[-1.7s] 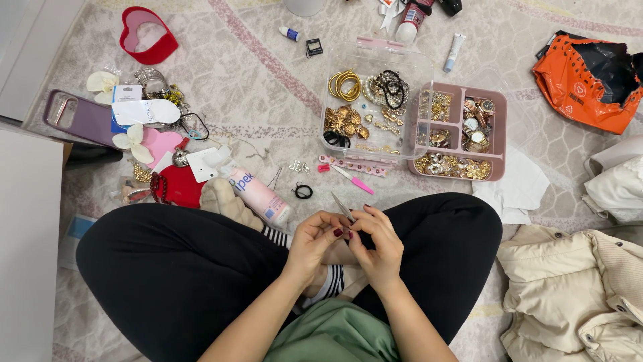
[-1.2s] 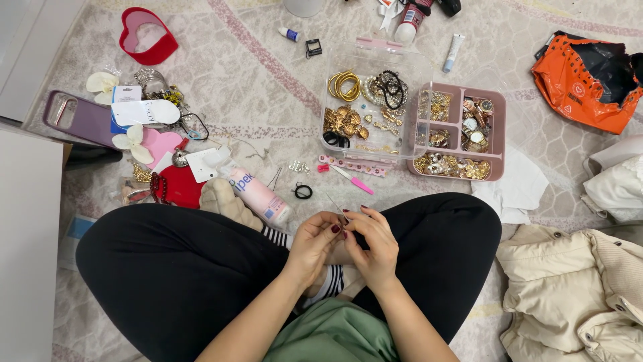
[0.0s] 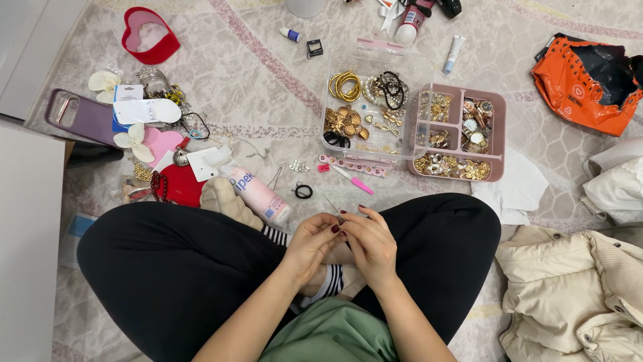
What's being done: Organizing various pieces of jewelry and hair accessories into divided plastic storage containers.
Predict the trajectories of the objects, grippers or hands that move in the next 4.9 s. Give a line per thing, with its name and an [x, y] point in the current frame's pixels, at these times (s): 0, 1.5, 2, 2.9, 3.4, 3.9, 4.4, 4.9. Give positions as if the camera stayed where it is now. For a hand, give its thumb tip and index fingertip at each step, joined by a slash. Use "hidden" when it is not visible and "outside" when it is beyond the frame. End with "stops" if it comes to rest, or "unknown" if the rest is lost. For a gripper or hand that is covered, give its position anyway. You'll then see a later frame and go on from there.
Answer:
white jewelry display card: [334, 207] [387, 213] [377, 217] [353, 206] stops
thin gold chain necklace: hidden [381, 233] [377, 229] [355, 210] hidden hidden hidden hidden
left hand: [335, 228]/[337, 225] [370, 212]/[368, 205] [355, 210]/[358, 213] [340, 196]/[338, 195] [344, 197]/[344, 194] [347, 198]/[343, 195] [346, 204]/[345, 196] [345, 204]/[344, 195]
right hand: [345, 229]/[344, 224] [383, 216]/[388, 205] [385, 216]/[387, 213] [357, 216]/[365, 206] [359, 212]/[363, 207] [358, 215]/[363, 210] [353, 213]/[359, 210] [350, 215]/[357, 214]

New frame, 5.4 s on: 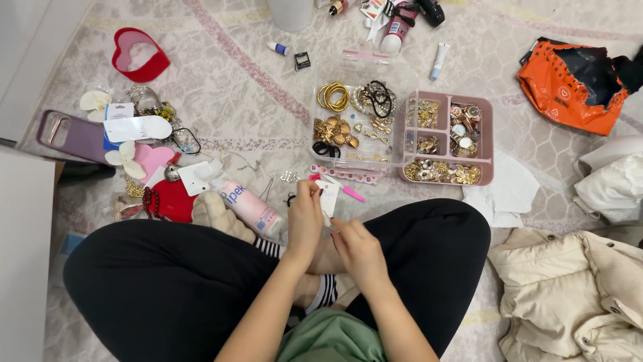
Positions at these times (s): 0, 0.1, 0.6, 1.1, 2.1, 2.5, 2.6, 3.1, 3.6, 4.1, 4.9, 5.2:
white jewelry display card: [328, 199] [329, 198] [286, 192] [225, 140] stops
thin gold chain necklace: [331, 220] [330, 218] [336, 215] [343, 212] [347, 211] stops
left hand: [318, 190]/[315, 188] [317, 191]/[314, 187] [268, 179]/[267, 176] [312, 194]/[315, 189] [327, 202]/[327, 201] [325, 203]/[327, 201] [325, 203]/[327, 201] [327, 207]/[330, 205] stops
right hand: [336, 233]/[336, 222] [334, 235]/[332, 221] [346, 220]/[345, 218] [355, 223]/[349, 223] [351, 231]/[346, 235] [351, 232]/[345, 236] [351, 233]/[345, 236] [348, 234]/[343, 239] [348, 232]/[343, 238] [346, 232]/[342, 238] [346, 233]/[342, 239] [353, 230]/[349, 235]

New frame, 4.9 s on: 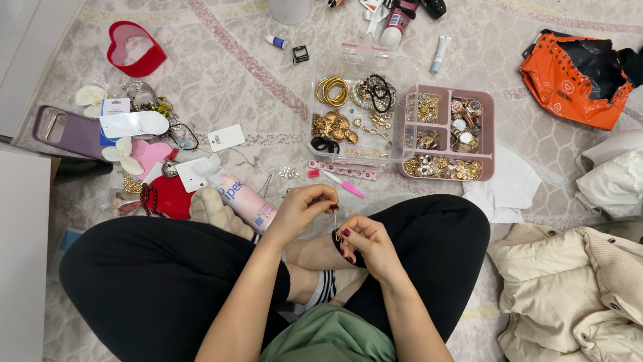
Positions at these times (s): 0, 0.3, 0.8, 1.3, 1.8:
thin gold chain necklace: [347, 213] [348, 209] [369, 179] [385, 186] [385, 186]
left hand: [332, 204]/[334, 203] [331, 203]/[334, 201] [278, 184]/[280, 172] [287, 193]/[288, 182] [275, 186]/[279, 186]
right hand: [346, 229]/[342, 235] [353, 227]/[348, 231] [464, 176]/[464, 172] [484, 181]/[487, 180] [477, 179]/[480, 177]

